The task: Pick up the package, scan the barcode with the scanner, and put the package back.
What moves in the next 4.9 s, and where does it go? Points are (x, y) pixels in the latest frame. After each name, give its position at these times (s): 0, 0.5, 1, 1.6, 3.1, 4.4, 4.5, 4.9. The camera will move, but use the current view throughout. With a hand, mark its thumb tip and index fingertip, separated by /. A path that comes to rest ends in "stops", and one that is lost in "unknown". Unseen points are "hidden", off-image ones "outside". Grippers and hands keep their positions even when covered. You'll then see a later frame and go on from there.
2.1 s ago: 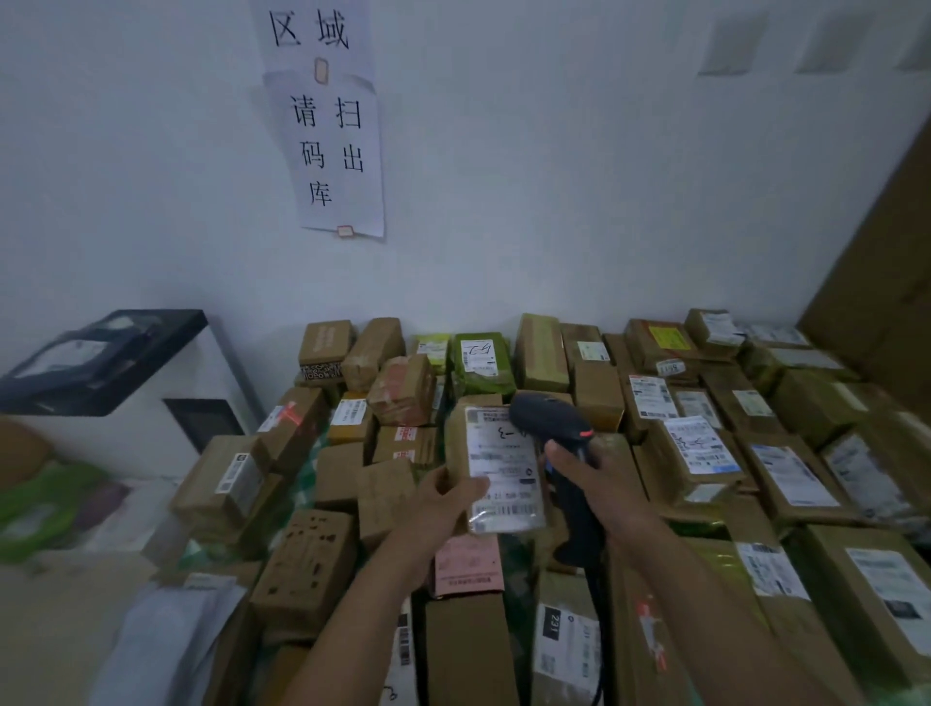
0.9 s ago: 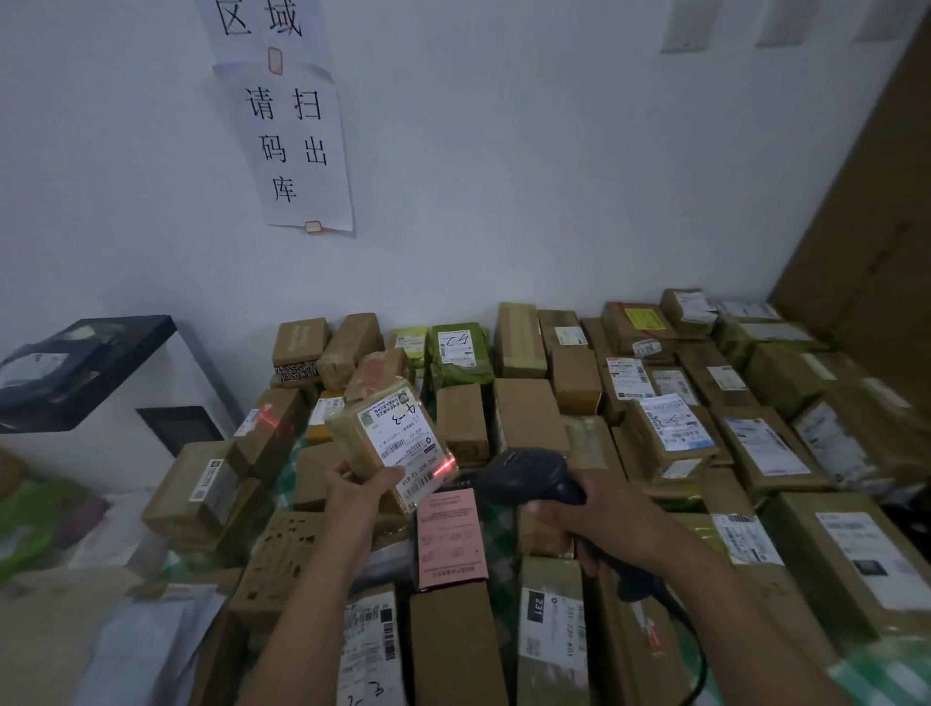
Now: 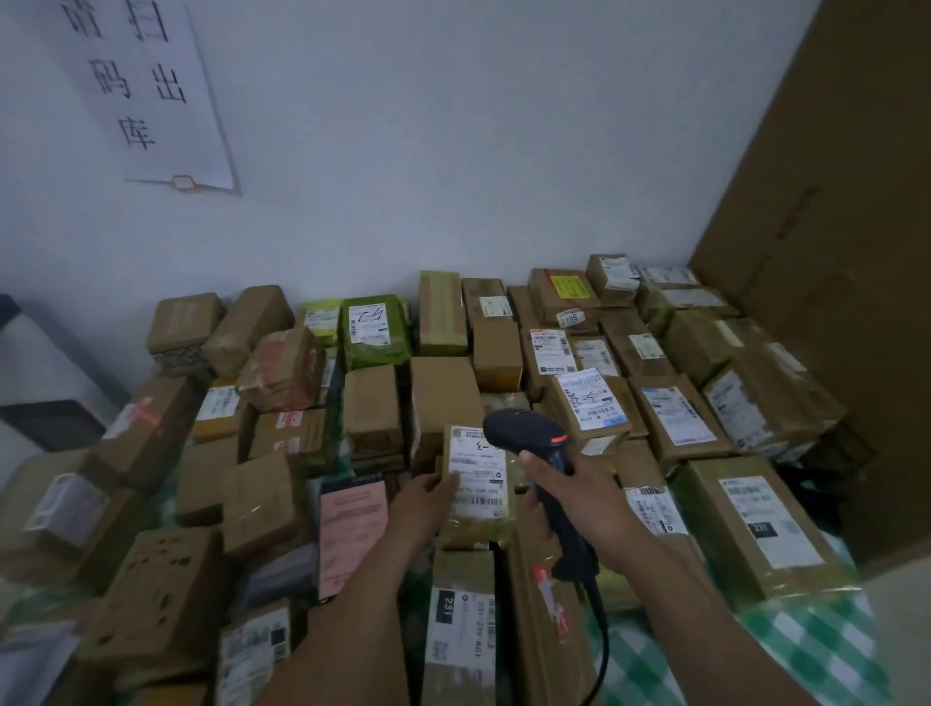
black handheld barcode scanner: (545, 463) (461, 505) (429, 476) (396, 465) (496, 408) (462, 482) (460, 484) (431, 477)
small taped cardboard box marked 4-3: (477, 483) (465, 462) stops
pink and black box: (352, 533) (352, 527) (345, 483) (314, 471) (374, 409) (375, 388) stops
flat cardboard box with small white label: hidden hidden (348, 567) (348, 567) (348, 567) (362, 513) (362, 511) (342, 504)
left hand: (453, 470)/(456, 479) (412, 555)/(335, 516) (335, 521)/(319, 490) (299, 503)/(277, 480) (347, 414)/(345, 408) (410, 557)/(357, 518) (409, 554)/(356, 511) (368, 515)/(355, 499)
right hand: (520, 454)/(524, 477) (435, 505)/(450, 523) (409, 470)/(405, 480) (364, 470)/(372, 473) (466, 393)/(473, 415) (439, 478)/(452, 497) (439, 481)/(451, 501) (409, 477)/(415, 500)

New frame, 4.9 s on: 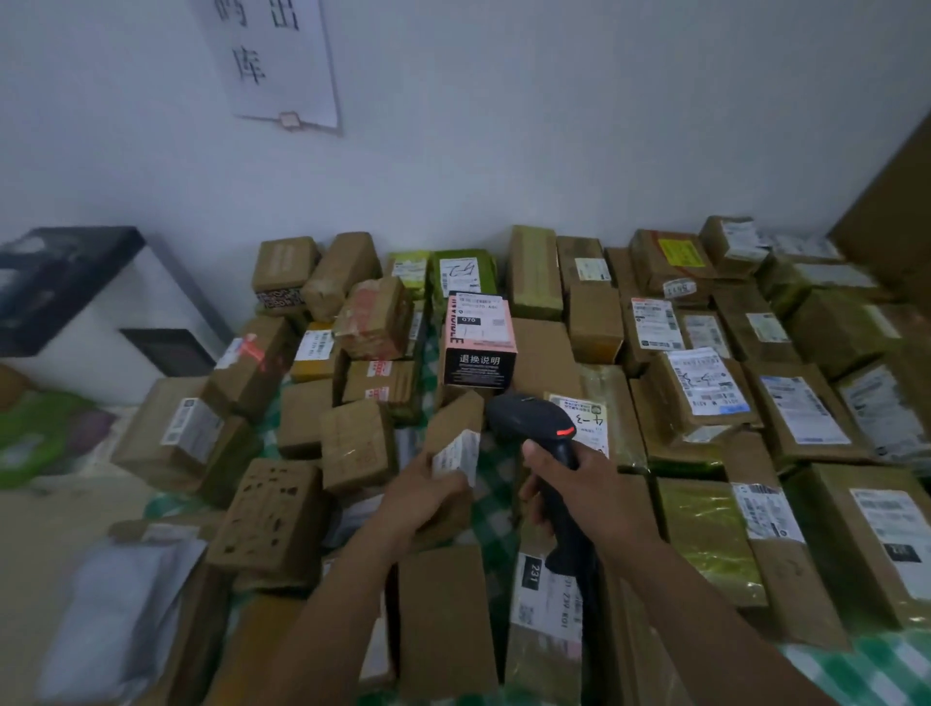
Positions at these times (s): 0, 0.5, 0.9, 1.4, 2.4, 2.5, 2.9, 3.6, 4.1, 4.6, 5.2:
black handheld barcode scanner: (545, 448) (485, 449) (514, 446) (553, 425) (520, 449) (519, 451) (514, 462) (575, 455) (590, 470) (664, 465) (718, 463)
small taped cardboard box marked 4-3: (580, 429) (580, 429) (580, 429) (580, 429) (580, 429) (580, 429) (580, 429) (580, 429) (580, 429) (580, 429) (570, 448)
flat cardboard box with small white label: (451, 463) (424, 483) (359, 472) (401, 499) (349, 407) (353, 406) (363, 415) (424, 466) (469, 492) (482, 525) (482, 525)
left hand: (464, 474)/(448, 455) (439, 518)/(442, 473) (333, 474)/(324, 460) (367, 485)/(367, 440) (335, 438)/(264, 384) (337, 439)/(270, 385) (345, 443)/(287, 392) (398, 425)/(405, 404) (451, 453)/(461, 426) (535, 436)/(525, 412) (623, 476)/(530, 407)
right hand: (523, 446)/(526, 469) (462, 437)/(456, 454) (487, 445)/(488, 461) (553, 400)/(517, 405) (487, 440)/(510, 477) (486, 443)/(511, 479) (478, 457)/(506, 492) (549, 442)/(559, 469) (564, 456)/(573, 482) (643, 444)/(640, 485) (696, 438)/(688, 483)

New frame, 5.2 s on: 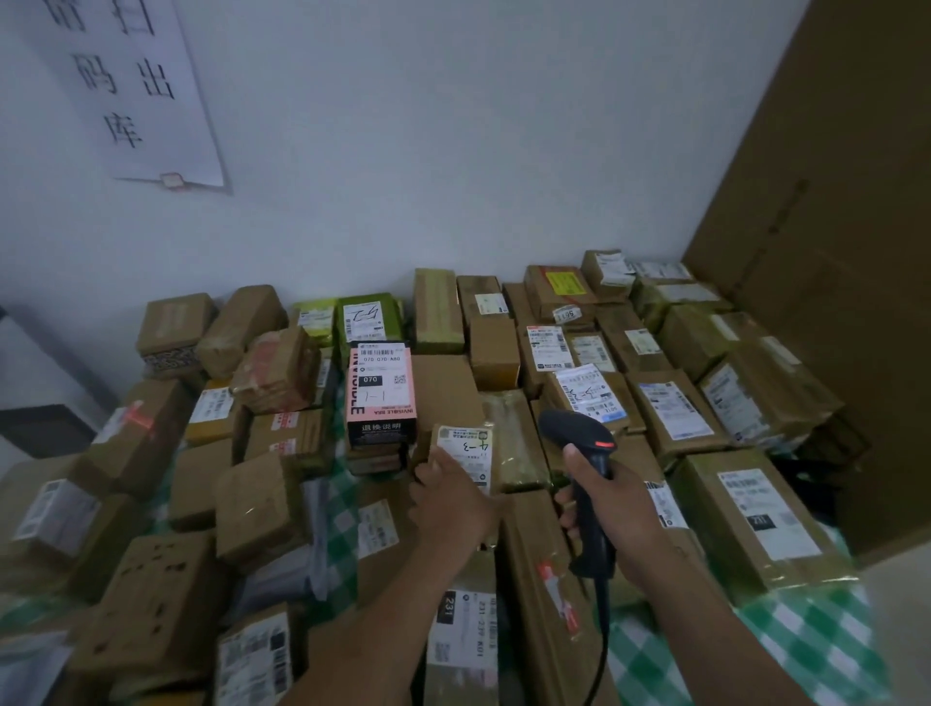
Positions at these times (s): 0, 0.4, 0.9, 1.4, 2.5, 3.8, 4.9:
black handheld barcode scanner: (585, 466) (530, 441) (454, 461) (457, 472) (497, 429) (442, 479) (504, 623)
small taped cardboard box marked 4-3: (463, 473) (441, 456) (372, 495) (360, 531) (383, 577) stops
pink and black box: (380, 393) (380, 393) (380, 393) (380, 393) (375, 384) (363, 488) (360, 505)
cardboard box marked 2-11: (356, 655) (356, 655) (356, 655) (356, 655) (356, 655) (356, 655) (365, 698)
left hand: (518, 492)/(430, 440) (432, 467)/(404, 426) (351, 471)/(355, 446) (369, 545)/(354, 533) (425, 419)/(362, 380) (357, 510)/(345, 477) (425, 671)/(332, 630)
right hand: (564, 447)/(564, 488) (528, 423)/(510, 430) (439, 452)/(427, 463) (431, 466)/(438, 490) (475, 417)/(483, 444) (418, 471)/(419, 481) (472, 627)/(490, 642)

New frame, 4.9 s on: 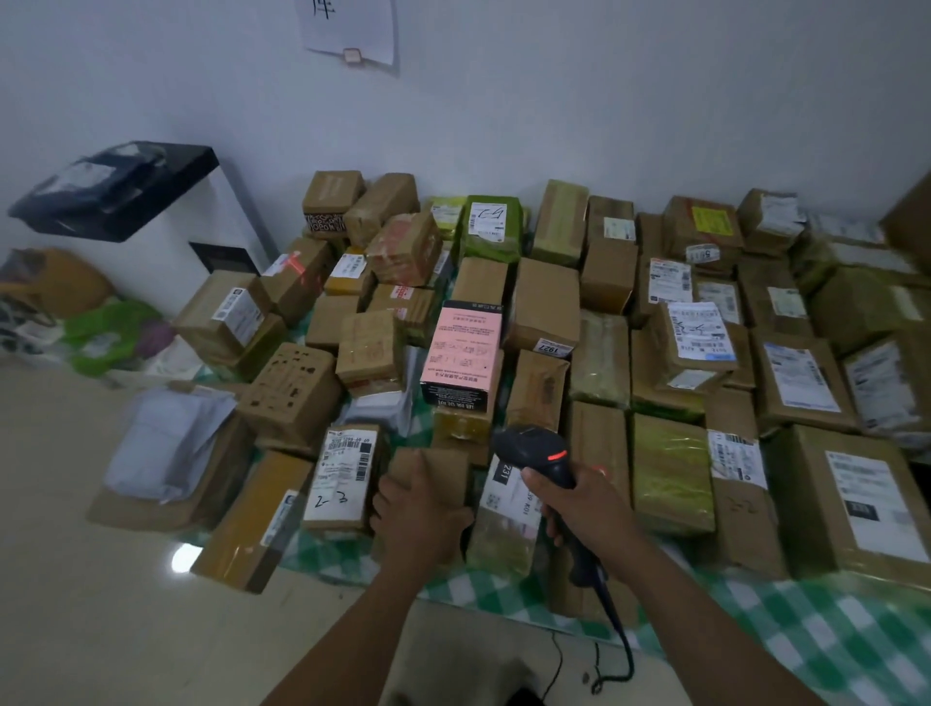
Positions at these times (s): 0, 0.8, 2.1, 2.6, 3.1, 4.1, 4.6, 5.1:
black handheld barcode scanner: (550, 477) (486, 436) (461, 469) (525, 470) (534, 486) (380, 452) (328, 439) (380, 437)
cardboard box marked 2-11: (423, 502) (421, 437) (351, 410) (429, 488) (460, 511) (461, 520) stops
narrow cardboard box marked 2-3: (343, 479) (343, 479) (343, 479) (343, 479) (343, 479) (338, 440) (311, 403) (296, 401)
left hand: (473, 505)/(409, 450) (370, 426)/(353, 383) (349, 447)/(274, 375) (411, 495)/(395, 454) (429, 519)/(438, 506) (327, 473)/(296, 436) (256, 448)/(258, 403) (255, 444)/(233, 398)
right hand: (522, 470)/(533, 489) (469, 425)/(463, 427) (428, 448)/(442, 489) (495, 446)/(501, 479) (506, 463)/(510, 491) (353, 437)/(359, 453) (295, 425)/(315, 427) (345, 437)/(365, 453)

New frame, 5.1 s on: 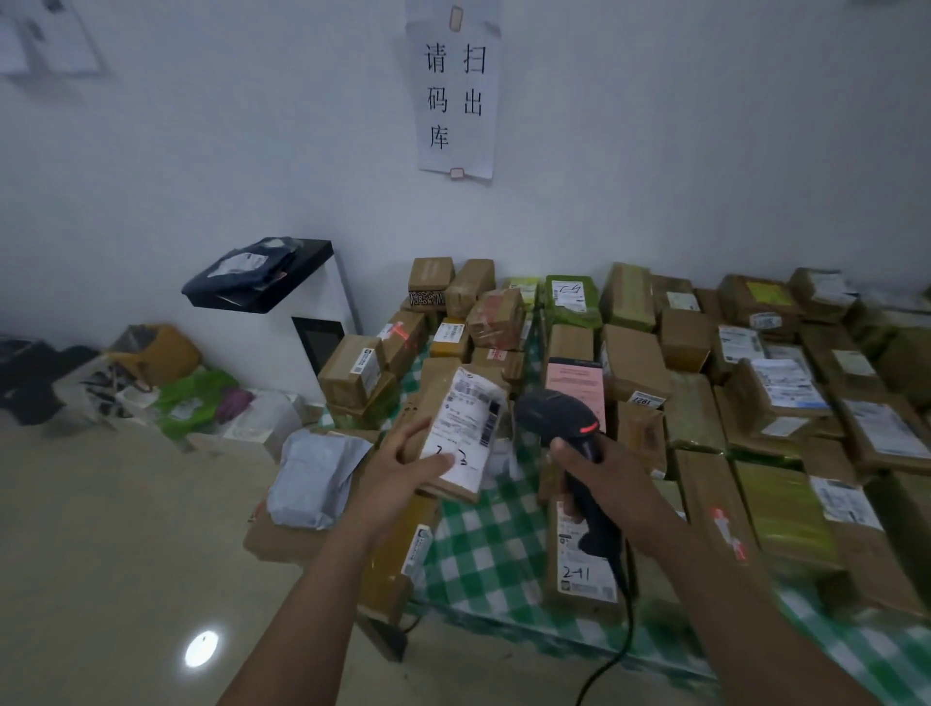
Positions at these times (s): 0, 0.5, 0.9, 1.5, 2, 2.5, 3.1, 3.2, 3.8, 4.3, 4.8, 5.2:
black handheld barcode scanner: (573, 445) (595, 482) (598, 502) (694, 487) (700, 520) (627, 471) (580, 379) (583, 381) (604, 362) (618, 351) (608, 368) (603, 379)
narrow cardboard box marked 2-3: (461, 431) (449, 460) (442, 476) (519, 489) (498, 533) stops
small taped cardboard box marked 2-3: (487, 395) (487, 395) (487, 395) (487, 395) (487, 395) (487, 395) (481, 386) (481, 387) (534, 340) (566, 342) (490, 343) (469, 339)
left hand: (455, 456)/(437, 419) (445, 478)/(421, 460) (438, 498)/(410, 471) (528, 504)/(484, 470) (538, 553)/(486, 520) (521, 504)/(479, 493) (519, 406)/(475, 386) (520, 408)/(470, 382) (523, 344)/(509, 328) (542, 348)/(534, 339) (492, 367)/(478, 354) (477, 363)/(447, 346)
right hand: (548, 444)/(556, 461) (575, 497)/(581, 488) (578, 517)/(579, 497) (667, 492)/(681, 509) (669, 519)/(680, 540) (603, 464)/(616, 496) (562, 371)/(564, 387) (565, 373)/(567, 389) (587, 352)/(582, 361) (602, 339)/(600, 348) (587, 366)/(593, 378) (579, 376)/(586, 390)

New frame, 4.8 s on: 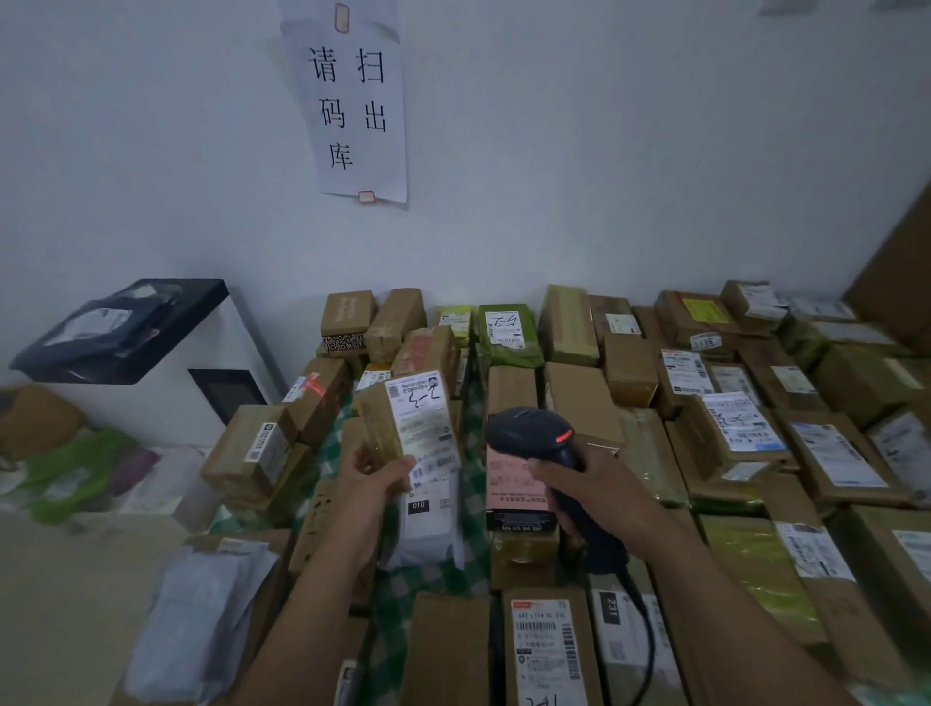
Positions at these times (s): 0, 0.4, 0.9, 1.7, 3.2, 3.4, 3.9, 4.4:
black handheld barcode scanner: (557, 463) (552, 480) (541, 474) (698, 504) (510, 466) (497, 442) (521, 441) (541, 471)
small taped cardboard box marked 2-3: (410, 428) (384, 422) (393, 419) (618, 562) (630, 579) stops
white plastic mailer bag: (426, 521) (426, 521) (426, 521) (426, 521) (433, 482) (430, 434) (429, 443) (391, 463)
left hand: (414, 461)/(397, 439) (396, 455)/(359, 429) (400, 451)/(370, 427) (589, 560)/(590, 548) (459, 514)/(406, 473) (459, 475)/(395, 439) (445, 469)/(420, 439) (412, 477)/(382, 457)
right hand: (531, 463)/(540, 476) (522, 481)/(532, 493) (515, 476)/(524, 488) (671, 487)/(687, 530) (490, 461)/(498, 479) (477, 431)/(476, 439) (500, 427)/(496, 434) (510, 462)/(526, 495)

